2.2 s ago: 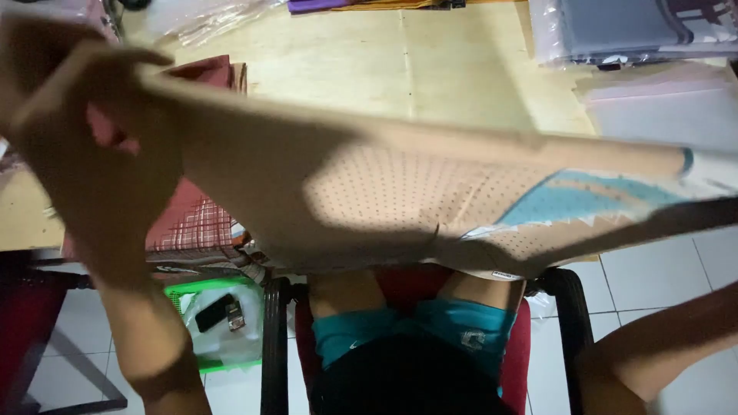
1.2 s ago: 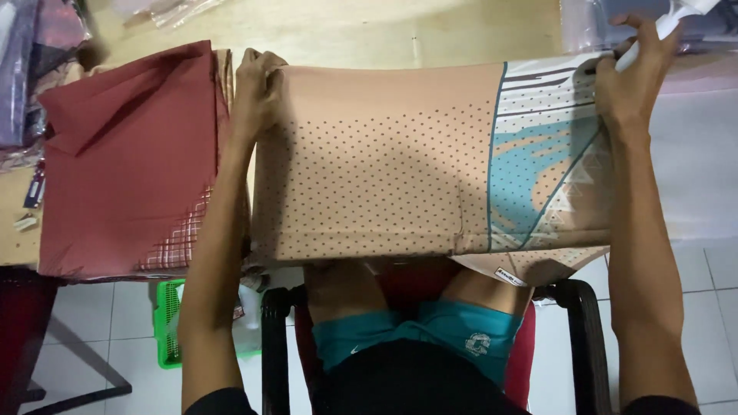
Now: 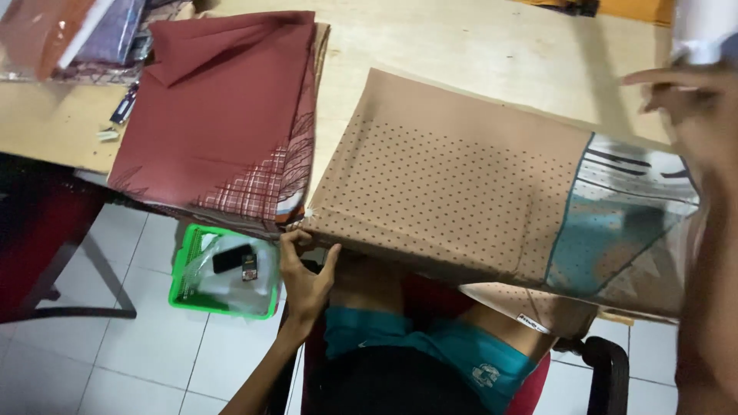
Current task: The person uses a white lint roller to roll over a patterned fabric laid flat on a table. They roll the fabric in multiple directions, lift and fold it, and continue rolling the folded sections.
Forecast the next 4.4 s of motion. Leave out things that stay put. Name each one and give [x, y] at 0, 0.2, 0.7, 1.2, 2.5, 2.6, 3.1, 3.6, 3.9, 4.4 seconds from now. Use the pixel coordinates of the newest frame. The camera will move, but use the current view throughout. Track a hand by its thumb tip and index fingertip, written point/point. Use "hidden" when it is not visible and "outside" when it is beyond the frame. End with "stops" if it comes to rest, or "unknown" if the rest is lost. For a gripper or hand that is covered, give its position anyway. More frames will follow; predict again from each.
tan and teal patterned fabric: [496, 190] [495, 190] [498, 202] [492, 205] [489, 209] [489, 212] [514, 232] [514, 244] [508, 198] [498, 196]
white lint roller: [703, 32] [442, 52] [334, 76] [327, 59] outside [732, 116] hidden hidden hidden hidden
left hand: [338, 244]/[310, 235] [337, 246]/[310, 232] [304, 244]/[309, 247] [289, 242]/[294, 239] [393, 93]/[384, 86] [380, 86]/[377, 89] [251, 162]/[235, 146] [272, 109]/[258, 106] [365, 71]/[360, 70] [373, 77]/[373, 88]
right hand: [607, 103]/[599, 79] [444, 139]/[441, 115] [361, 139]/[359, 130] [352, 124]/[348, 118] [673, 188]/[695, 174] [671, 187]/[688, 178] unknown

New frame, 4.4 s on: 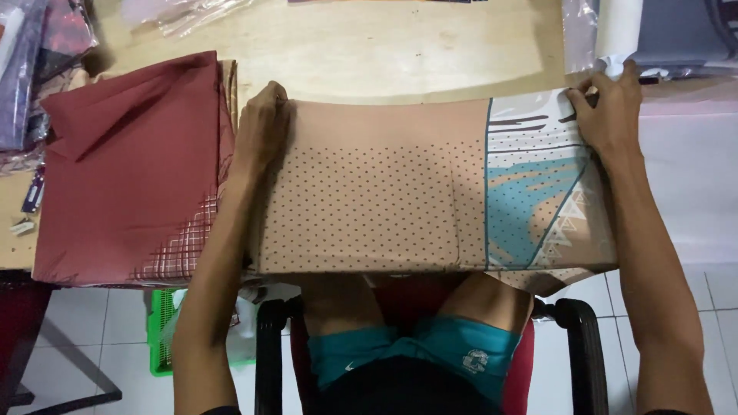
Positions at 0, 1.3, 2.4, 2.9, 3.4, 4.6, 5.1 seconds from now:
tan and teal patterned fabric: [436, 187] [429, 190] [424, 187] [419, 188] [418, 187] [418, 188] [424, 183]
white lint roller: hidden [430, 234] [494, 240] [631, 230] [560, 231] [588, 195] [297, 205]
left hand: [281, 105]/[283, 115] [370, 360]/[374, 326] [349, 290]/[342, 202] [335, 283]/[329, 203] [332, 282]/[327, 203] [330, 284]/[313, 230] [306, 310]/[288, 254]
right hand: [570, 90]/[581, 91] [437, 301]/[424, 291] [508, 306]/[518, 287] [614, 284]/[634, 279] [563, 292]/[579, 285] [567, 269]/[590, 261] [341, 206]/[331, 195]

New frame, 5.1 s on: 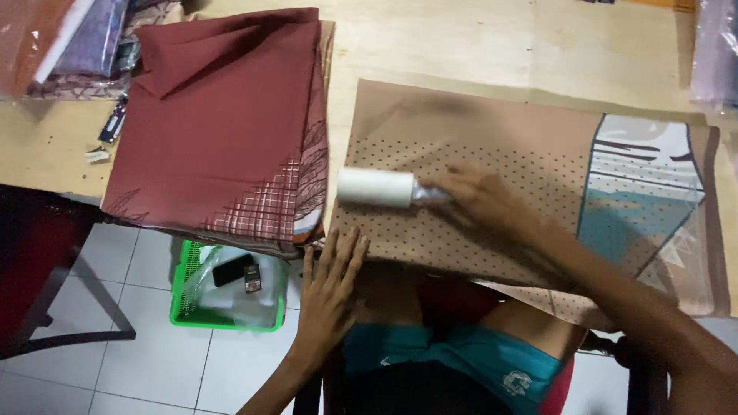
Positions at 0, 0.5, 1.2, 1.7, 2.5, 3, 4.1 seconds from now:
tan and teal patterned fabric: [525, 194] [523, 194] [526, 196] [520, 198] [509, 196] [511, 193] [520, 197]
white lint roller: [383, 189] [418, 51] [405, 109] [558, 95] [572, 140] outside [711, 271]
left hand: [364, 297]/[366, 239] [374, 295]/[366, 235] [406, 100]/[383, 63] [420, 117]/[392, 81] [474, 149]/[470, 101] [472, 147]/[471, 97] [485, 286]/[511, 226]
right hand: [431, 200]/[420, 186] [457, 90]/[455, 68] [408, 172]/[399, 155] [533, 162]/[523, 152] [573, 194]/[558, 186] [719, 193]/[705, 187] [686, 328]/[665, 319]

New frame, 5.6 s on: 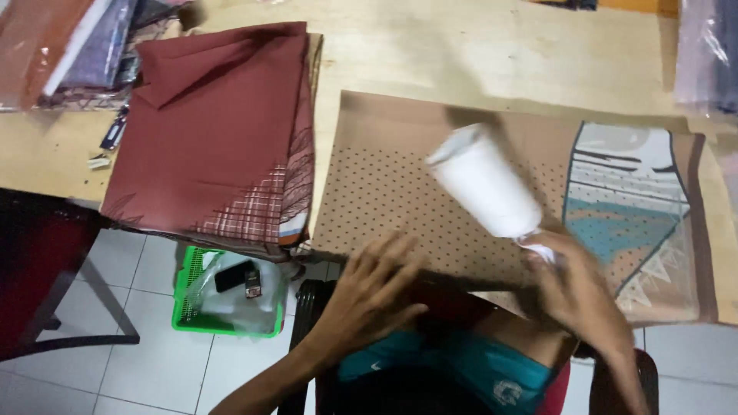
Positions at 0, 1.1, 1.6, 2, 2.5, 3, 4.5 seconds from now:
white lint roller: [489, 187] [370, 81] [423, 102] [343, 231] [366, 226] [487, 236] [682, 282]
left hand: [428, 308]/[427, 255] [358, 286]/[349, 243] [334, 216]/[323, 185] [320, 117]/[351, 110] [348, 136]/[370, 133] [395, 163]/[389, 143] [434, 281]/[486, 228]
right hand: [536, 261]/[526, 238] [414, 95]/[407, 84] [419, 201]/[405, 194] [330, 297]/[317, 303] [359, 291]/[348, 294] [483, 302]/[469, 302] [671, 352]/[649, 346]

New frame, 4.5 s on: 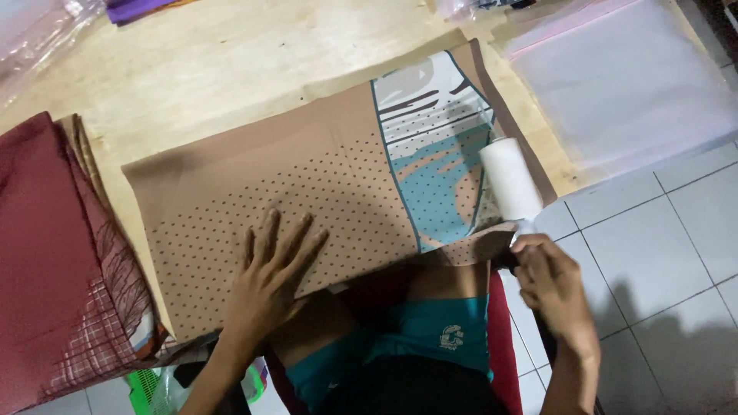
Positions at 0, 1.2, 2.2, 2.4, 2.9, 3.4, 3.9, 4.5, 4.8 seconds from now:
white lint roller: [512, 184] [553, 175] [437, 144] [349, 141] [448, 78] [358, 132] [574, 24] [456, 10] [360, 133]
left hand: [321, 296]/[325, 232] [326, 296]/[324, 229] [332, 208]/[312, 151] [331, 166]/[313, 117] [326, 167]/[309, 114] stops
right hand: [529, 250]/[513, 254] [540, 262]/[519, 263] [449, 216]/[462, 190] [383, 199]/[386, 174] [456, 139]/[462, 121] [398, 178]/[399, 160] [553, 101]/[569, 84] [448, 94]/[461, 86] [390, 171]/[397, 150]

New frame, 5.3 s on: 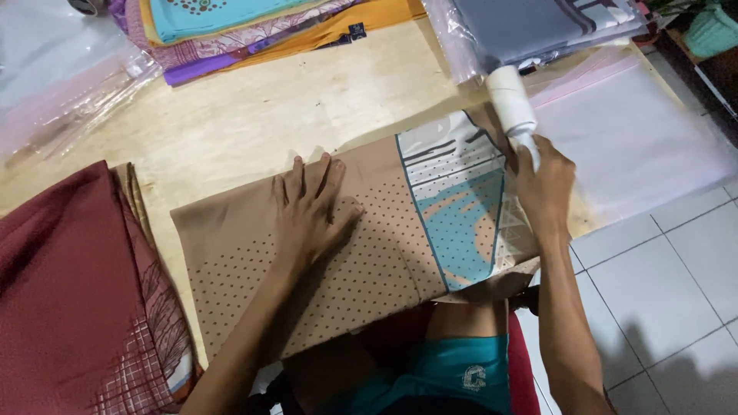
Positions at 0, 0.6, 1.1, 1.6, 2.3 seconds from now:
white lint roller: [512, 105] [493, 149] [622, 253] [627, 246] [634, 240]
right hand: [518, 147]/[525, 139] [504, 194]/[516, 186] [563, 262]/[557, 257] [558, 254]/[559, 249] [570, 253]/[568, 244]

